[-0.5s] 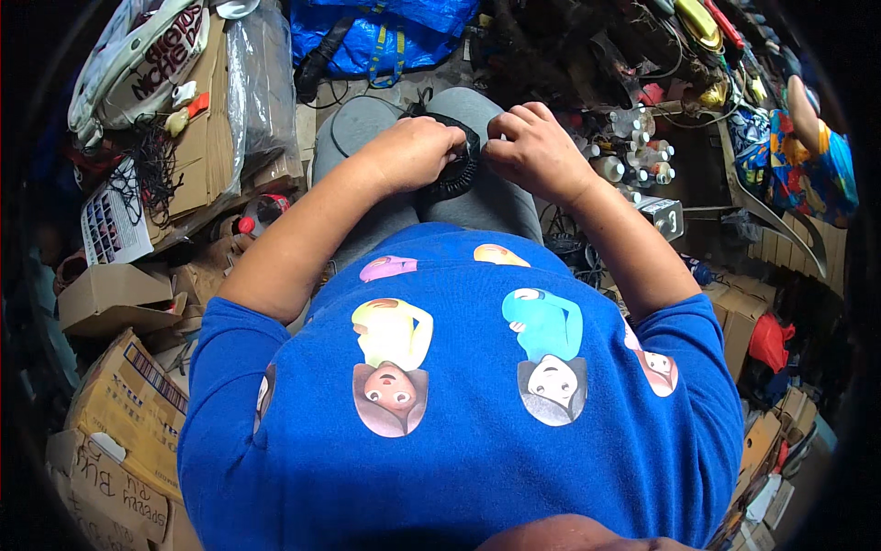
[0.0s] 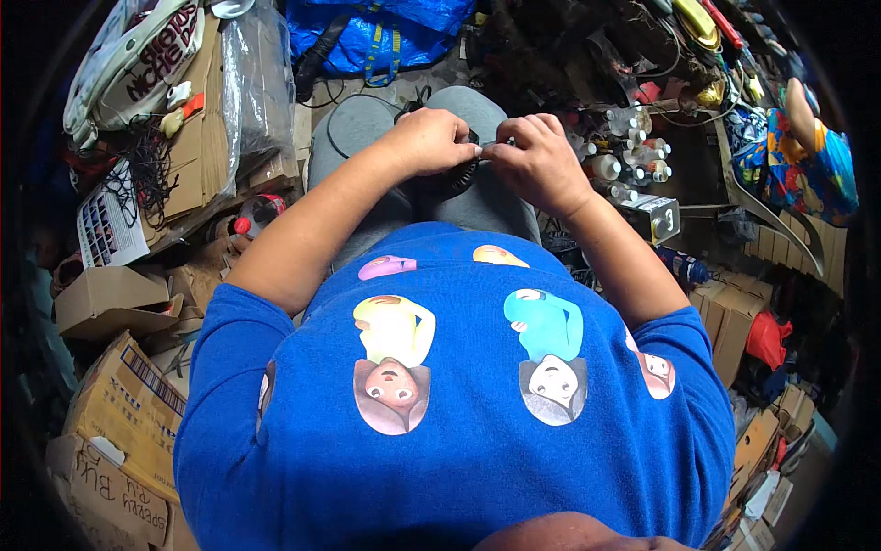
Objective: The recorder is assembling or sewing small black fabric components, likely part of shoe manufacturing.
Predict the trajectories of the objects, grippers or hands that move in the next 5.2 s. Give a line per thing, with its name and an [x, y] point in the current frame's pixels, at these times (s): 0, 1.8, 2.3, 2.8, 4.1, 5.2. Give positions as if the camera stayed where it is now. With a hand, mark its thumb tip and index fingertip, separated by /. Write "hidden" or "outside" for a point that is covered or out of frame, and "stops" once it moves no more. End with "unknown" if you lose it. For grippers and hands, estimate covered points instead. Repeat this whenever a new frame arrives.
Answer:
black shoe upper: [452, 160] [434, 148] [437, 151] [443, 159] [446, 160] [432, 152]
thin black thread with needles: [482, 147] [432, 155] [495, 143] [476, 153] [475, 157] [493, 149]
left hand: [475, 151]/[449, 149] [194, 147]/[203, 130] [410, 151]/[422, 128] [462, 156]/[463, 148] [461, 158]/[471, 150] [367, 179]/[358, 168]
right hand: [498, 169]/[495, 155] [581, 183]/[585, 177] [530, 153]/[524, 140] [493, 156]/[484, 146] [493, 167]/[486, 158] [667, 120]/[650, 116]

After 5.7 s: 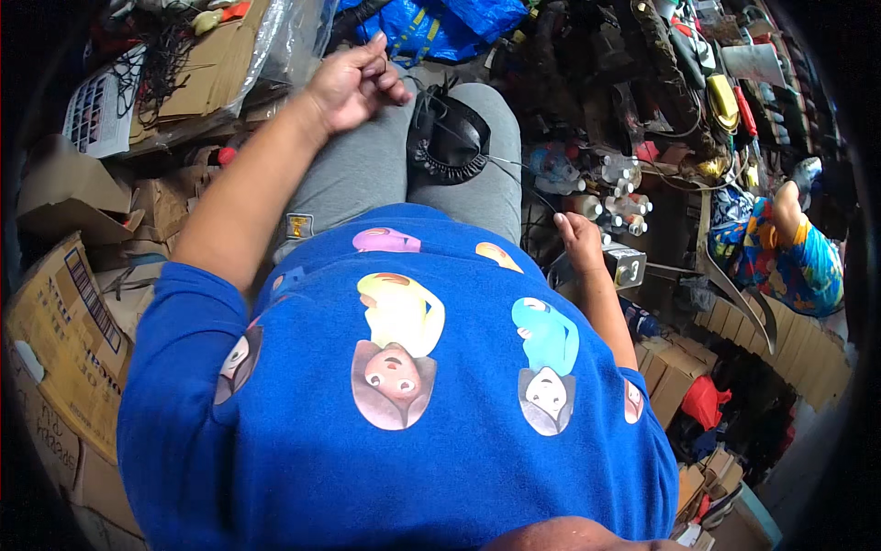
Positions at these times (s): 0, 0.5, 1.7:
thin black thread with needles: [498, 161] hidden [479, 170]
left hand: [382, 34]/[368, 70] [426, 174]/[436, 155] [431, 190]/[442, 168]
right hand: [556, 216]/[559, 229] [490, 147]/[487, 123] [486, 170]/[499, 167]

